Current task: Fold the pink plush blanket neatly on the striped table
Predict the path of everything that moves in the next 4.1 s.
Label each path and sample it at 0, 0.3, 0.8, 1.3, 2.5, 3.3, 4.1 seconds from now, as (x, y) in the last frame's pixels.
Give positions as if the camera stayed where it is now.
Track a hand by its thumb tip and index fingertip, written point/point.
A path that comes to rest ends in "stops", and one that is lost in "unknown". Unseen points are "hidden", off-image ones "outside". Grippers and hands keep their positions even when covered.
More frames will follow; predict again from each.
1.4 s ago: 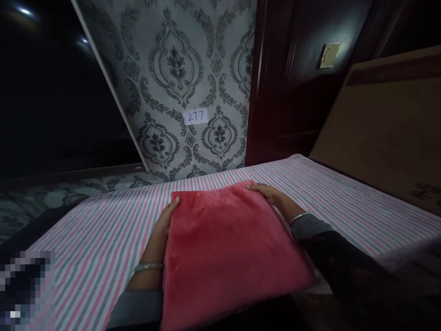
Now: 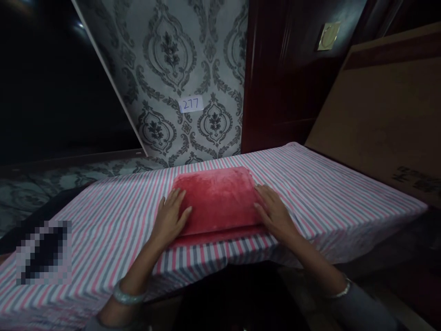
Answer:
left hand: (189, 209)/(187, 194) (197, 218)/(195, 202) (198, 220)/(196, 203) (200, 182)/(194, 174) (203, 186)/(195, 178) (210, 213)/(207, 195) (219, 238)/(217, 215)
right hand: (255, 205)/(252, 190) (241, 218)/(241, 201) (224, 183)/(226, 169) (226, 189)/(229, 178) (234, 174)/(239, 170) (232, 211)/(233, 196) (238, 223)/(232, 208)

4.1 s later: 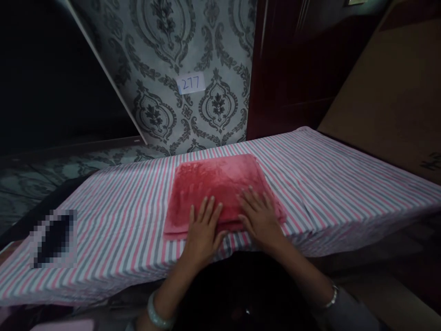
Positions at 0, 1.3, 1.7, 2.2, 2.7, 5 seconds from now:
pink plush blanket: (220, 191) (219, 193) (220, 197) (219, 200) (221, 203) (220, 206)
left hand: (222, 228)/(220, 205) (170, 229)/(180, 210) (175, 232)/(182, 217) (200, 166)/(192, 161) (194, 171)/(191, 169) unknown
right hand: (242, 214)/(236, 198) (277, 214)/(260, 197) (273, 217)/(267, 201) (227, 160)/(230, 151) (233, 165)/(235, 161) (245, 152)/(246, 156)

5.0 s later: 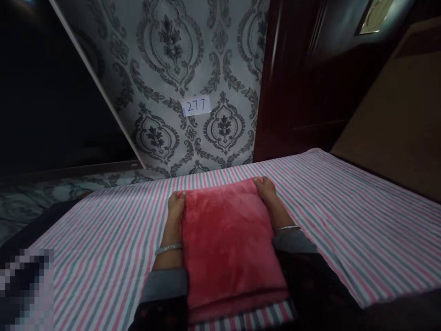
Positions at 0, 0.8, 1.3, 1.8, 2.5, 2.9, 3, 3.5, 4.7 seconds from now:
pink plush blanket: (227, 243) (226, 237) (228, 238) (229, 239) (229, 240) (231, 243) (231, 242) (233, 246) (234, 255)

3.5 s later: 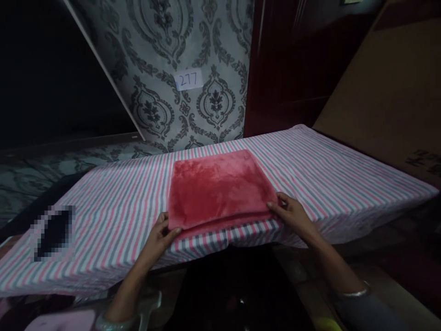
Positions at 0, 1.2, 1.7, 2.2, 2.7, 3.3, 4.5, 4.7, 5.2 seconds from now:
pink plush blanket: (218, 189) (218, 192) (218, 193) (218, 195) (220, 199) (220, 201) (217, 198) stops
left hand: (183, 227)/(181, 227) (180, 196)/(178, 187) (204, 201)/(198, 185) (192, 168)/(193, 162) (198, 166)/(194, 165) (189, 163)/(187, 166) (181, 162)/(180, 164) (178, 161)/(177, 163) unknown
right hand: (269, 200)/(273, 203) (260, 184)/(259, 170) (240, 194)/(244, 177) (234, 161)/(234, 152) (228, 160)/(231, 159) (232, 156)/(233, 156) unknown

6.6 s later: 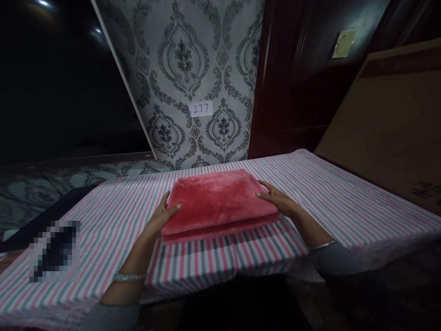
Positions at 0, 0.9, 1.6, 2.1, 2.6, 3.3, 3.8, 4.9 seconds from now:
pink plush blanket: (217, 203) (220, 208) (219, 208) (218, 212) (218, 213) (217, 209) stops
left hand: (185, 205)/(172, 194) (224, 210)/(219, 194) (194, 213)/(191, 199) (202, 181)/(195, 175) (194, 184)/(186, 181) (227, 224)/(223, 205) (190, 246)/(194, 224) (176, 237)/(175, 233)
right hand: (254, 195)/(257, 184) (229, 199)/(232, 185) (244, 201)/(243, 190) (229, 176)/(231, 171) (232, 180)/(233, 176) (241, 212)/(241, 199) (262, 224)/(259, 208) (271, 216)/(273, 219)

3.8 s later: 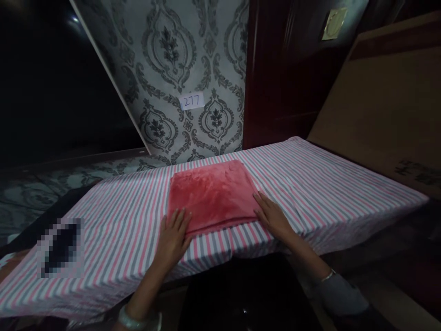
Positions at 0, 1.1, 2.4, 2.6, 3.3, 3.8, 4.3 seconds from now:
left hand: (189, 233)/(192, 214) (175, 226)/(174, 223) (247, 187)/(254, 189) (244, 187)/(254, 187) (249, 191)/(259, 190) (261, 195)/(260, 197) (262, 193)/(261, 195)
right hand: (256, 209)/(253, 195) (263, 201)/(265, 204) (266, 199)/(261, 193) (263, 196)/(258, 193) (264, 196)/(263, 198) (263, 196)/(261, 199) (259, 202)/(258, 202)

